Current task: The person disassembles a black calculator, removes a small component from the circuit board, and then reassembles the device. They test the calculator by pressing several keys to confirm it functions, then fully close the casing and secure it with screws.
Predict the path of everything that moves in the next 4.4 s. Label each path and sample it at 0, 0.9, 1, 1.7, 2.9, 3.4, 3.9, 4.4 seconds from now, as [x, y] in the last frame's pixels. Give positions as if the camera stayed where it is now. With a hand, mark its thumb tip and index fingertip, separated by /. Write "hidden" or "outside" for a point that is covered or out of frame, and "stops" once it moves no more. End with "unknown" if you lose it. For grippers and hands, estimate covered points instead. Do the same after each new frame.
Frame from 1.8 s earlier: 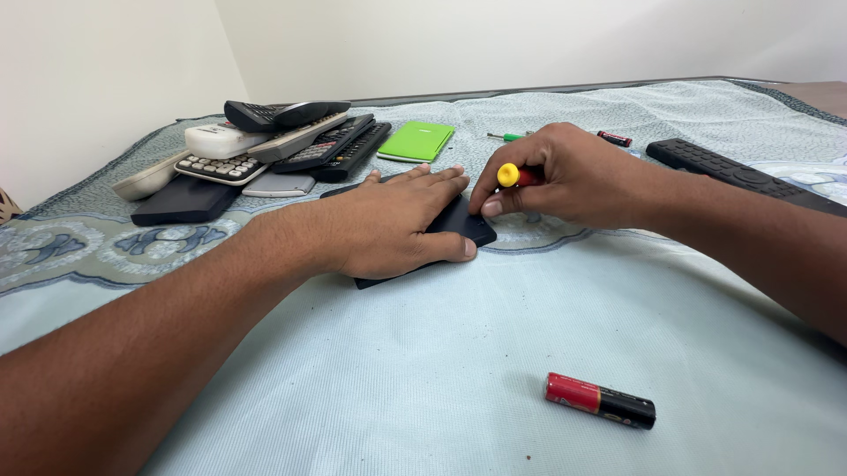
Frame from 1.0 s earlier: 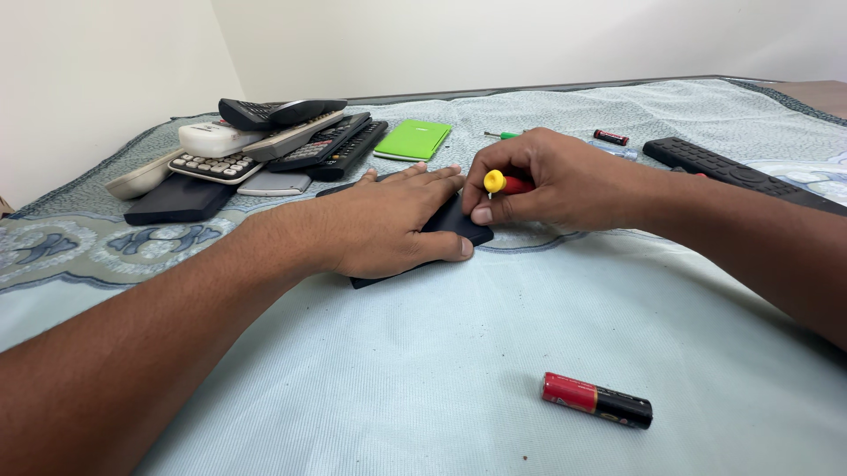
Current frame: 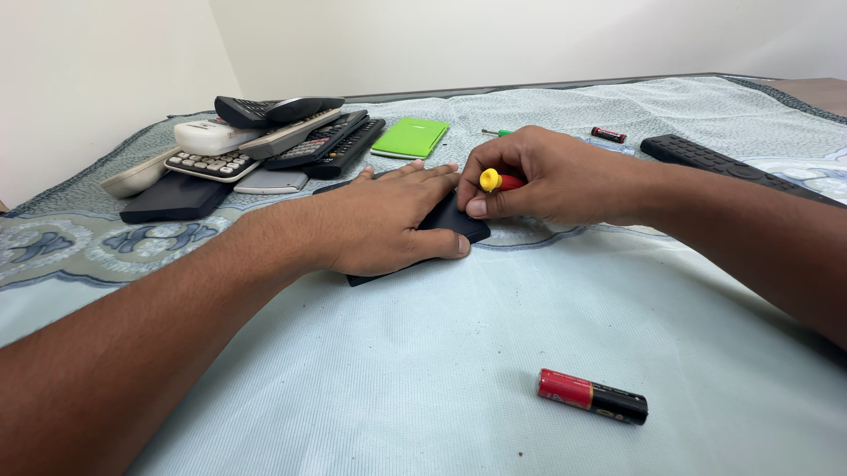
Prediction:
red and yellow screwdriver: [507, 181] [508, 181] [506, 180] [534, 125] [489, 131] [476, 127] stops
right hand: [462, 217]/[459, 214] [466, 217]/[467, 209] [465, 215]/[467, 210] [516, 121]/[480, 112] [495, 103]/[502, 59] [494, 108]/[485, 65] [515, 63]/[495, 65] [532, 55]/[492, 68]

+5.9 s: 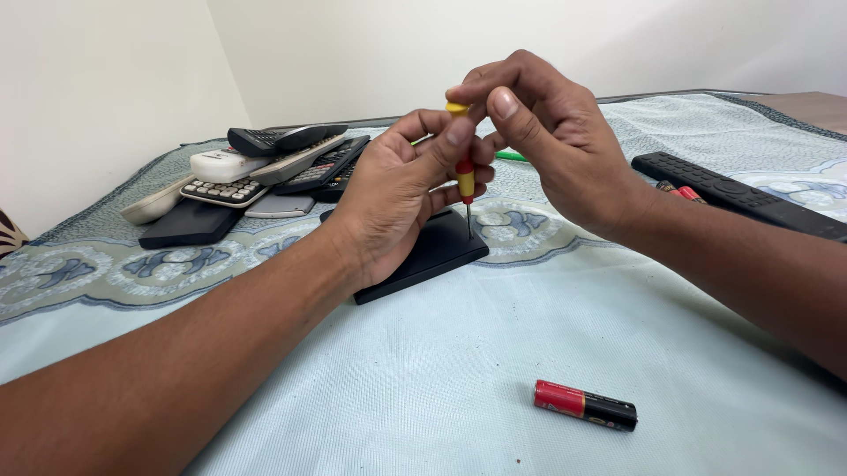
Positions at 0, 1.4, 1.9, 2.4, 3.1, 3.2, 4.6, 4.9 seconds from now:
red and yellow screwdriver: [464, 165] [463, 148] [463, 147] [470, 150] [470, 148] [470, 150] [450, 303] [450, 303]
black desktop calculator: [426, 249] [426, 249] [426, 249] [426, 249] [426, 249] [426, 249] [399, 215] [422, 155]
left hand: [467, 122]/[476, 132] [470, 127]/[489, 138] [466, 130]/[489, 129] [464, 126]/[497, 145] [458, 124]/[504, 153] [459, 126]/[503, 154] [368, 238]/[392, 189] [390, 171]/[407, 149]
right hand: [503, 105]/[459, 109] [510, 108]/[481, 100] [518, 112]/[485, 105] [633, 69]/[585, 125] [530, 105]/[477, 123] [515, 119]/[469, 121] [448, 217]/[434, 185] [504, 112]/[485, 116]

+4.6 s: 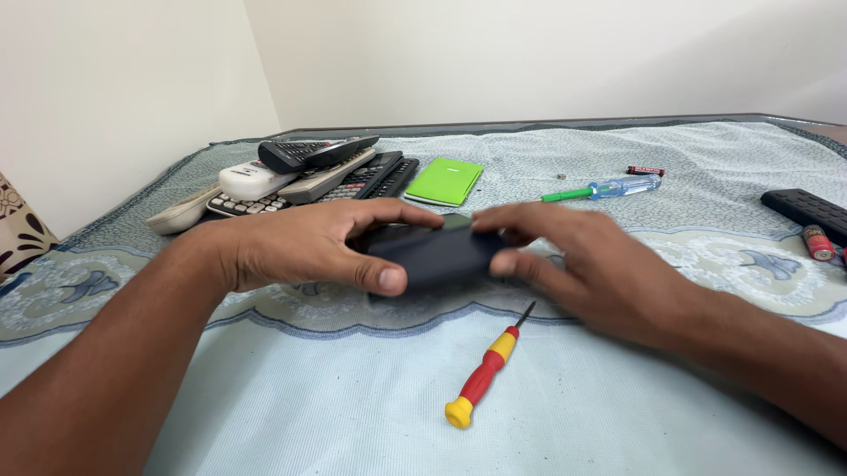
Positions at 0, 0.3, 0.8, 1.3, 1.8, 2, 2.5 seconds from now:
black desktop calculator: [437, 257] [467, 197] [490, 192] [499, 219] [520, 226] [522, 225] [527, 214]
silver and black remote: [340, 151] [340, 151] [342, 150] [344, 149] [392, 181] [402, 195] [409, 200]
long gray-beige remote: [326, 177] [326, 177] [326, 177] [326, 177] [380, 228] [392, 255] [404, 263]
white remote: [254, 180] [254, 180] [254, 180] [254, 180] [260, 249] [263, 294] hidden
curved black remote: [287, 155] [287, 155] [287, 155] [291, 169] [344, 208] [358, 196] [365, 183]
calculator with white keys: [247, 206] [247, 206] [247, 206] [247, 206] [239, 214] [236, 216] [262, 227]
left hand: [406, 288]/[429, 223] [436, 222]/[449, 186] [385, 117]/[404, 110] [339, 152]/[331, 150] [386, 200]/[367, 183] [398, 222]/[369, 190] [438, 263]/[432, 182]
right hand: [491, 265]/[475, 225] [559, 157]/[535, 156] [532, 198]/[517, 189] [536, 207]/[546, 180] [538, 207]/[546, 174] [546, 210]/[552, 160] [499, 293]/[470, 249]

